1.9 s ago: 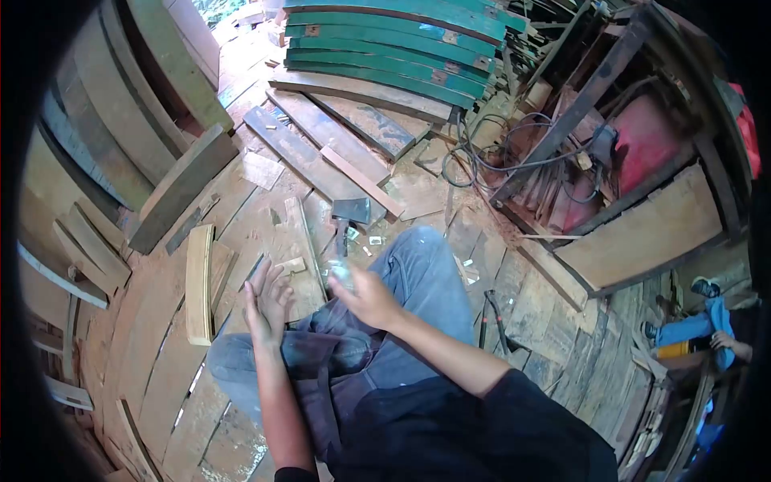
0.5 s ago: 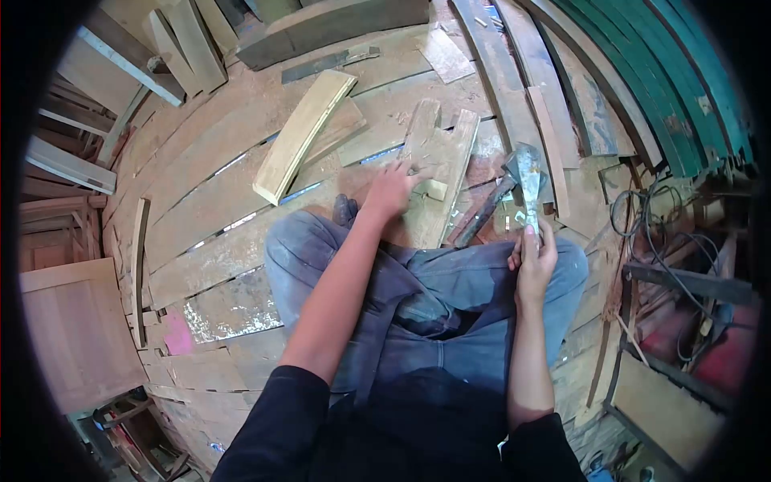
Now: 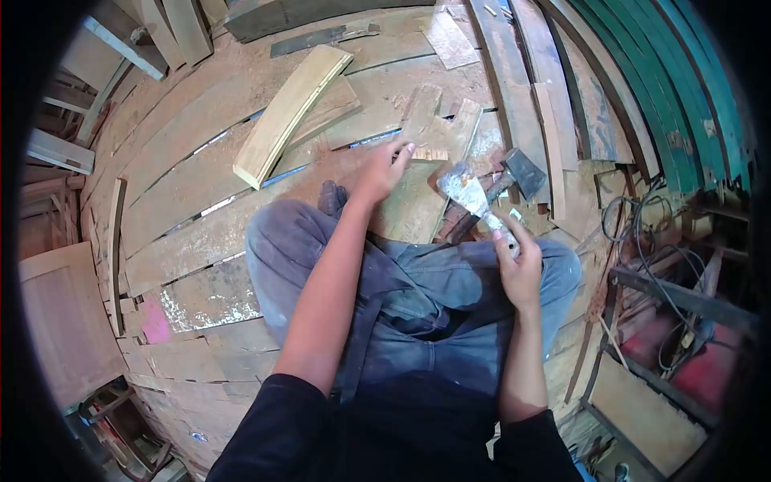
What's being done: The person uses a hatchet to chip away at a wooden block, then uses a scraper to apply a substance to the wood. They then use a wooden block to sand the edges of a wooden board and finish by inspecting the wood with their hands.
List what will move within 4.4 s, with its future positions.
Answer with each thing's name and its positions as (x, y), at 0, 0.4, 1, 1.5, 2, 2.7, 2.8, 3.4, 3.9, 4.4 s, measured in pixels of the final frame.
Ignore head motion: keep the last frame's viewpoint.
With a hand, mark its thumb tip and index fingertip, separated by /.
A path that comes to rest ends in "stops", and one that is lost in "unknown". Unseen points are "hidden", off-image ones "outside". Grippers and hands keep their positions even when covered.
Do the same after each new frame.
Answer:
metal scraper: (478, 205) (449, 177) (459, 206) stops
small wooden block: (426, 154) (419, 110) (441, 146) (452, 162) (460, 139) (447, 183) (452, 180) (418, 125) (437, 126) (417, 140)
left hand: (412, 148)/(411, 143) (407, 126)/(402, 111) (438, 152)/(433, 143) (443, 162)/(441, 156) (443, 153)/(439, 140) (439, 163)/(445, 174) (440, 168)/(444, 180) (418, 137)/(410, 118) (426, 137)/(424, 117) (411, 150)/(407, 134)
right hand: (498, 232)/(501, 215) (464, 221)/(469, 186) (464, 161)/(463, 146) (469, 191)/(479, 172) (539, 181)/(550, 157) (474, 200)/(479, 188) (475, 204)/(479, 192) (477, 205)/(495, 216) (465, 207)/(477, 218) (470, 206)/(488, 210)

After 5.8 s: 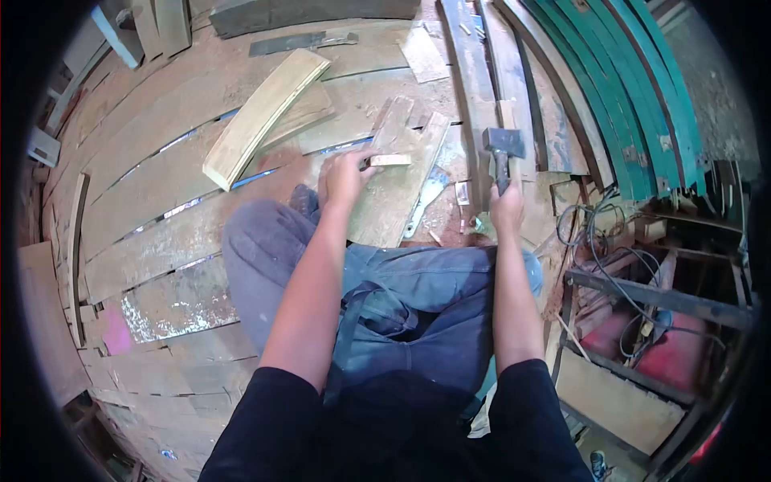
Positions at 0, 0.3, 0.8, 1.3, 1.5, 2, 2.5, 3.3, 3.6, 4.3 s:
metal scraper: (424, 199) (424, 199) (431, 194) (441, 189) (441, 186) (555, 210) (554, 221) stops
hatchet: (502, 163) (500, 173) (500, 173) (500, 173) (500, 173) (500, 173) (510, 174) (594, 282) (465, 209) (416, 177)
small wooden block: (389, 160) (389, 160) (390, 162) (390, 162) (389, 162) (389, 162) (413, 185) (394, 170) (389, 166) (381, 158)
left hand: (379, 170)/(378, 152) (380, 171)/(377, 152) (379, 172)/(378, 154) (380, 173)/(379, 153) (378, 173)/(378, 154) (379, 176)/(376, 155) (379, 157)/(379, 140) (593, 253)/(586, 229) (377, 177)/(370, 146) (377, 166)/(377, 150)
right hand: (495, 186)/(507, 187) (460, 194)/(467, 194) (420, 214)/(429, 219) (450, 221)/(464, 220) (452, 219)/(457, 218) (516, 221)/(531, 226) (509, 199)/(515, 204) (531, 343)/(525, 366) (442, 268)/(452, 288) (406, 224)/(417, 243)

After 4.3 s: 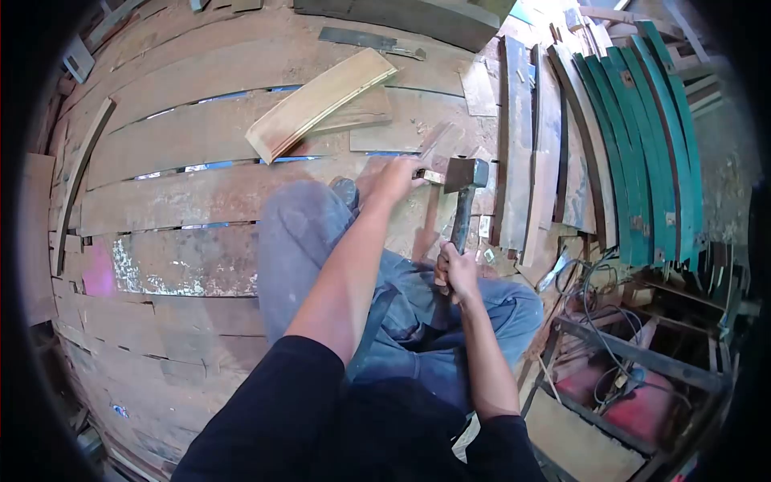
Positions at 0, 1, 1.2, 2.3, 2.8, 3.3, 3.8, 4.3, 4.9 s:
hatchet: (463, 202) (488, 182) (548, 177) (453, 215) stops
small wooden block: (428, 176) (437, 176) (437, 177) (468, 173) (455, 194) (405, 174) (380, 193) (443, 268) (438, 286)
split-off wood piece: hidden hidden hidden (493, 188) (579, 270) (696, 342) hidden hidden hidden
left hand: (424, 182)/(428, 167) (422, 182)/(427, 168) (422, 183)/(425, 169) (473, 177)/(475, 164) (444, 186)/(465, 176) (400, 169)/(408, 151) (377, 182)/(396, 160) (457, 277)/(447, 233) (439, 250)/(430, 211)
right hand: (444, 242)/(450, 261) (461, 228)/(462, 245) (492, 214)/(491, 238) (446, 247)/(460, 249) (590, 282)/(574, 251) (696, 342)/(705, 333) (659, 186)/(668, 161) (435, 292)/(449, 256) (444, 293)/(451, 293)

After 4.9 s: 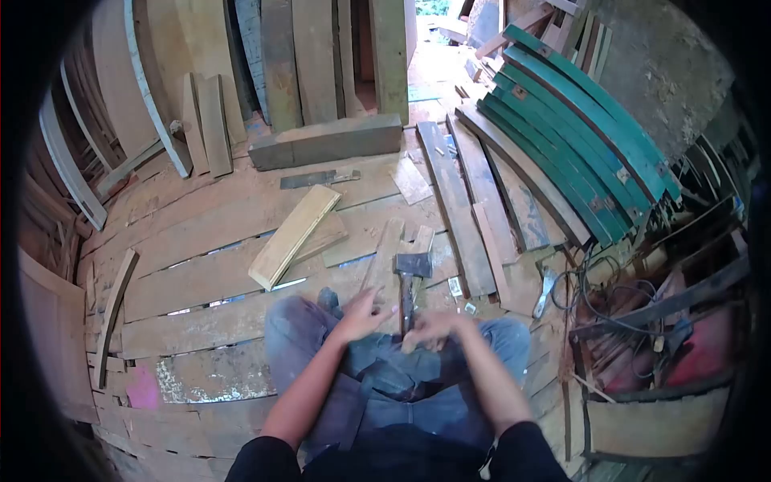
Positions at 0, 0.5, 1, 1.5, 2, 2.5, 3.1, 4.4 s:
hatchet: (408, 284) (408, 286) (469, 283) (680, 361) hidden hidden hidden hidden
angle grinder: (675, 335) (675, 335) (675, 335) (675, 335) (675, 331) (677, 334) (676, 339) (699, 354)
left hand: (394, 312)/(382, 288) (386, 305)/(381, 284) (394, 304)/(394, 282) (403, 302)/(404, 280) (395, 301)/(397, 282) (376, 295)/(373, 279) (373, 290)/(374, 278) (367, 285)/(366, 273)
right hand: (410, 343)/(421, 343) (405, 299)/(416, 283) (470, 312)/(466, 320) (664, 377)/(668, 377) (676, 307)/(678, 306) (679, 318)/(678, 314) (679, 343)/(678, 353) (681, 357)/(694, 365)

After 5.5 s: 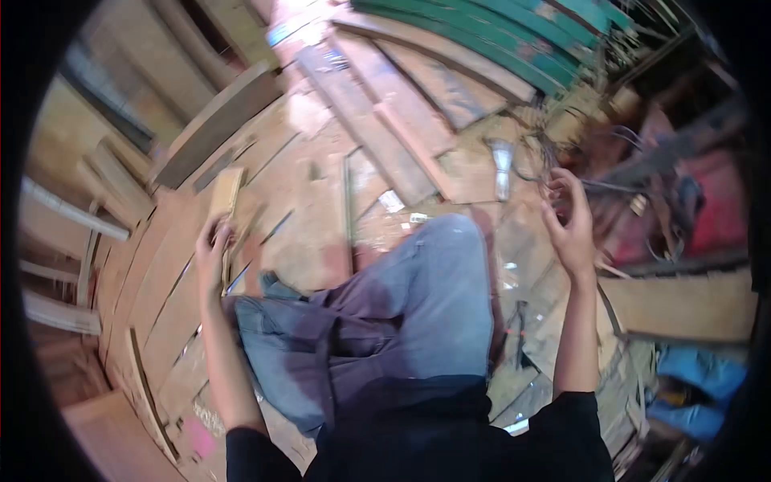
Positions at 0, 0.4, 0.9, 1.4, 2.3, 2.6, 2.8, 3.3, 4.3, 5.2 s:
curved pale wooden board: (225, 205) (210, 222) (217, 218) (235, 198) (258, 254) (255, 266) (247, 273) (250, 285) (250, 296) (264, 282)
long wooden sanding block: hidden hidden hidden (502, 230) (327, 228) (315, 258) (312, 201) (321, 243) (294, 259) (319, 286)
left hand: (225, 226)/(226, 215) (214, 251)/(203, 240) (222, 275)/(199, 249) (205, 260)/(222, 263) (233, 294)/(270, 261) (242, 305)/(272, 274) (240, 305)/(270, 273) (249, 316)/(274, 285) (245, 322)/(266, 288) (255, 320)/(279, 288)
right hand: (547, 200)/(554, 176) (403, 177)/(412, 164) (434, 161)/(442, 151) (502, 210)/(519, 208) (370, 259)/(356, 220) (358, 288)/(337, 260) (339, 224)/(329, 199) (353, 275)/(338, 246) (320, 295)/(312, 263) (351, 327)/(334, 293)

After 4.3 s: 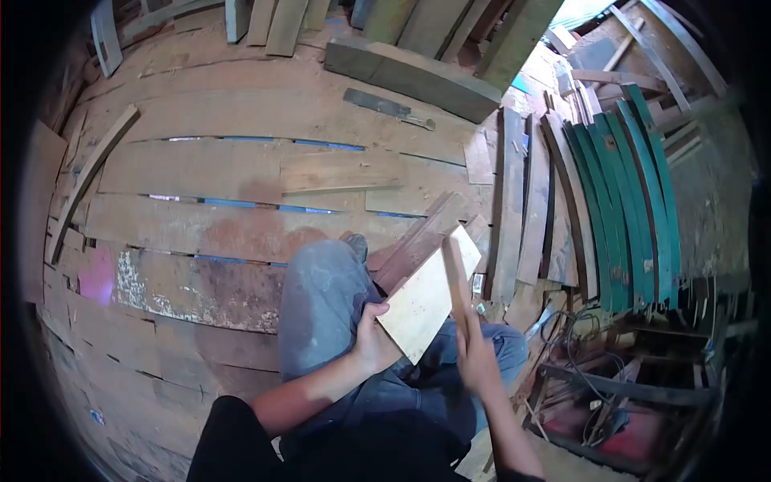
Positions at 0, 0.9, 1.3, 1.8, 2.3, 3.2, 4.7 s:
curved pale wooden board: (426, 295) (434, 292) (439, 300) (438, 301) (434, 296) (446, 269) (428, 245)
long wooden sanding block: (459, 290) (462, 327) (476, 287) (475, 264) (481, 316) (469, 310) (521, 255)
left hand: (384, 305)/(417, 289) (386, 307)/(416, 294) (390, 308)/(421, 291) (391, 310)/(422, 293) (422, 337)/(418, 298) (421, 339)/(422, 296) (374, 273)/(362, 250)
right hand: (461, 335)/(470, 307) (466, 373)/(478, 344) (472, 318)/(483, 294) (473, 295)/(483, 273) (500, 382)/(503, 350) (512, 362)/(509, 327) (523, 287)/(529, 264)

